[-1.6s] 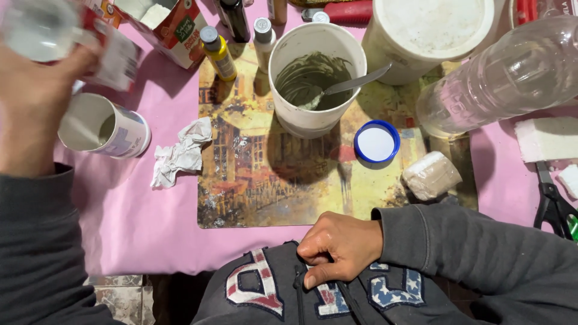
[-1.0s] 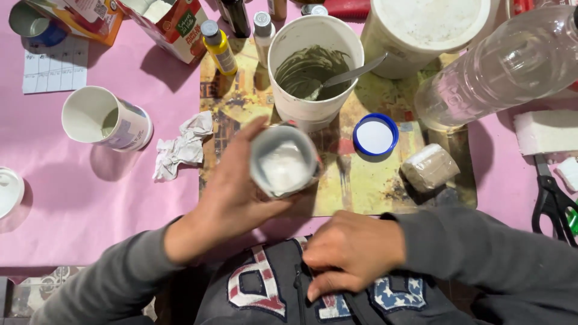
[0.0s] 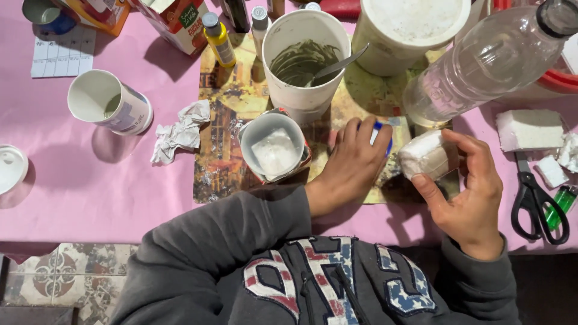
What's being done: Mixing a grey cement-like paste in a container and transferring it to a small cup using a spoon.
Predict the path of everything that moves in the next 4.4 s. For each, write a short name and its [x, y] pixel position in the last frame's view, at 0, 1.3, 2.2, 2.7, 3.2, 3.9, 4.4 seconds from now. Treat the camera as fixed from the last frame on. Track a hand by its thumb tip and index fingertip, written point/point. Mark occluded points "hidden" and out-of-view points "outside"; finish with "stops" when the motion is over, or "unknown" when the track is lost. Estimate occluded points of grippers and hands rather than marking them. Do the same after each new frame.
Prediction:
cut-open red tomato puree carton: [277, 151] [277, 151] [277, 151] [277, 151] [278, 160] [330, 203] [317, 198]
clear plastic cup: [273, 144] [273, 144] [273, 144] [273, 144] [276, 154] [206, 128] [179, 127]
white foam block: [275, 152] [275, 152] [275, 152] [275, 152] [274, 160] [320, 204] [312, 209]
tape-wrapped foam block: [429, 155] [62, 149] stops
blue jar lid: [379, 138] [87, 156] stops
crumpled white paper towel: [180, 133] [180, 133] [353, 221] [393, 200] [368, 145] stops
left hand: [377, 160]/[384, 128] [103, 168]/[29, 168] [333, 242]/[344, 213] [329, 261]/[351, 243] [297, 194]/[233, 117] [227, 163]/[164, 114] [272, 228]/[275, 207]
right hand: [413, 173]/[447, 135] [389, 234]/[367, 187] [398, 164]/[305, 170] [400, 196]/[382, 195] [348, 198]/[362, 142] [317, 231]/[344, 163] [317, 208]/[338, 170]

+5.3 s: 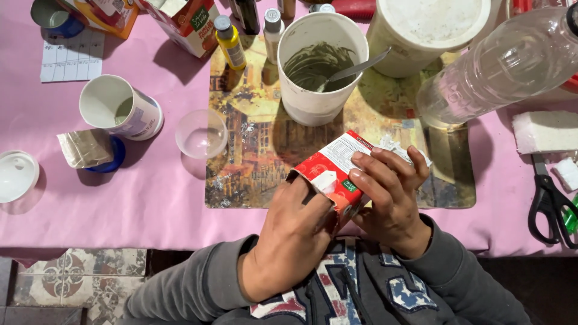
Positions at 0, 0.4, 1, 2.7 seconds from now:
cut-open red tomato puree carton: [336, 176] [351, 167] [352, 204] [301, 210]
white foam block: [308, 193] [300, 184] [180, 158] [155, 163]
left hand: [326, 224]/[338, 199] [287, 230]/[287, 188] [193, 175]/[149, 135] [267, 249]/[290, 160]
right hand: [337, 196]/[356, 175] [346, 185]/[378, 153] [337, 230]/[374, 170] outside

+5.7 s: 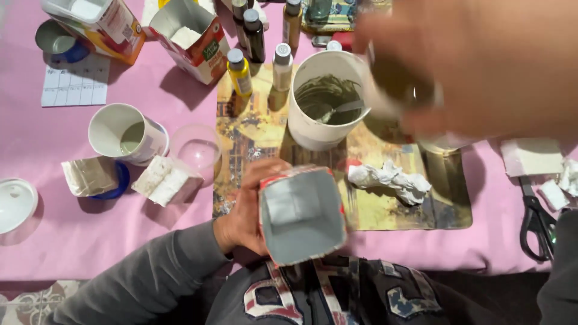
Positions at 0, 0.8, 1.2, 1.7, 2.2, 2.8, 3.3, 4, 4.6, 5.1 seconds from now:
cut-open red tomato puree carton: [303, 215] [296, 200] [300, 197] [302, 198] [303, 197] [318, 192] [317, 197] [333, 206] [329, 202] [325, 223]
small cup of yellowish oil: [402, 79] [357, 205] [374, 197] stops
left hand: [287, 247]/[278, 170] [299, 237]/[265, 172] [305, 243]/[262, 168] [303, 238]/[266, 165] [303, 227]/[269, 164] [316, 217]/[289, 171] [321, 235]/[287, 179] [330, 238]/[310, 177] [329, 243]/[306, 182] [301, 256]/[307, 176]
right hand: [471, 165]/[423, 89] [364, 240]/[358, 194] [346, 251]/[348, 207] [340, 254]/[354, 216] [345, 253]/[354, 206] [331, 229]/[312, 207] [322, 262]/[322, 251] [327, 280]/[331, 269] [335, 272]/[342, 266] [323, 276]/[296, 234]

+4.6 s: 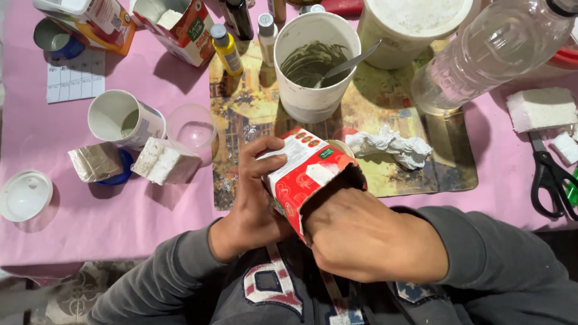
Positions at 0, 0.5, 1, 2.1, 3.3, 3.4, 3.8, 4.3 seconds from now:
cut-open red tomato puree carton: [309, 177] [303, 197] [311, 207] [286, 191] [301, 198] [301, 205] [279, 194] [263, 190]
left hand: [317, 220]/[280, 158] [280, 231]/[283, 154] [259, 179]/[291, 158] [230, 169]/[258, 145] [261, 222]/[264, 172] [260, 233]/[263, 182] [241, 227]/[251, 175] [190, 163]/[237, 144]
right hand: [324, 248]/[332, 241] [311, 251]/[279, 212] [312, 257]/[288, 236] [323, 260]/[313, 240] [394, 130]/[299, 157] [408, 137]/[298, 173] [362, 284]/[300, 231] [334, 209]/[325, 168]

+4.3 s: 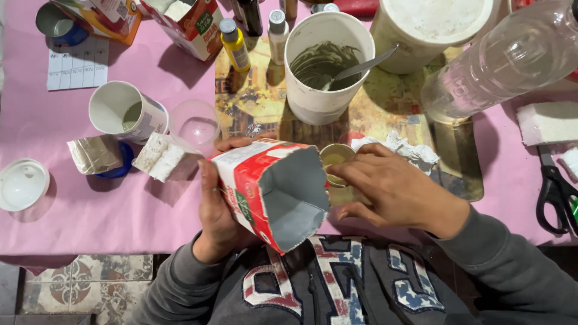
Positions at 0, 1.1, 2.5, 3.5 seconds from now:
cut-open red tomato puree carton: [269, 191] [279, 192] [295, 200] [303, 192]
left hand: [197, 161]/[245, 143] [212, 157]/[255, 144] [241, 153]/[279, 147] [253, 157]/[285, 144]
right hand: [340, 213]/[332, 171] [364, 209]/[347, 174] [318, 305]/[327, 203] [310, 289]/[276, 208]

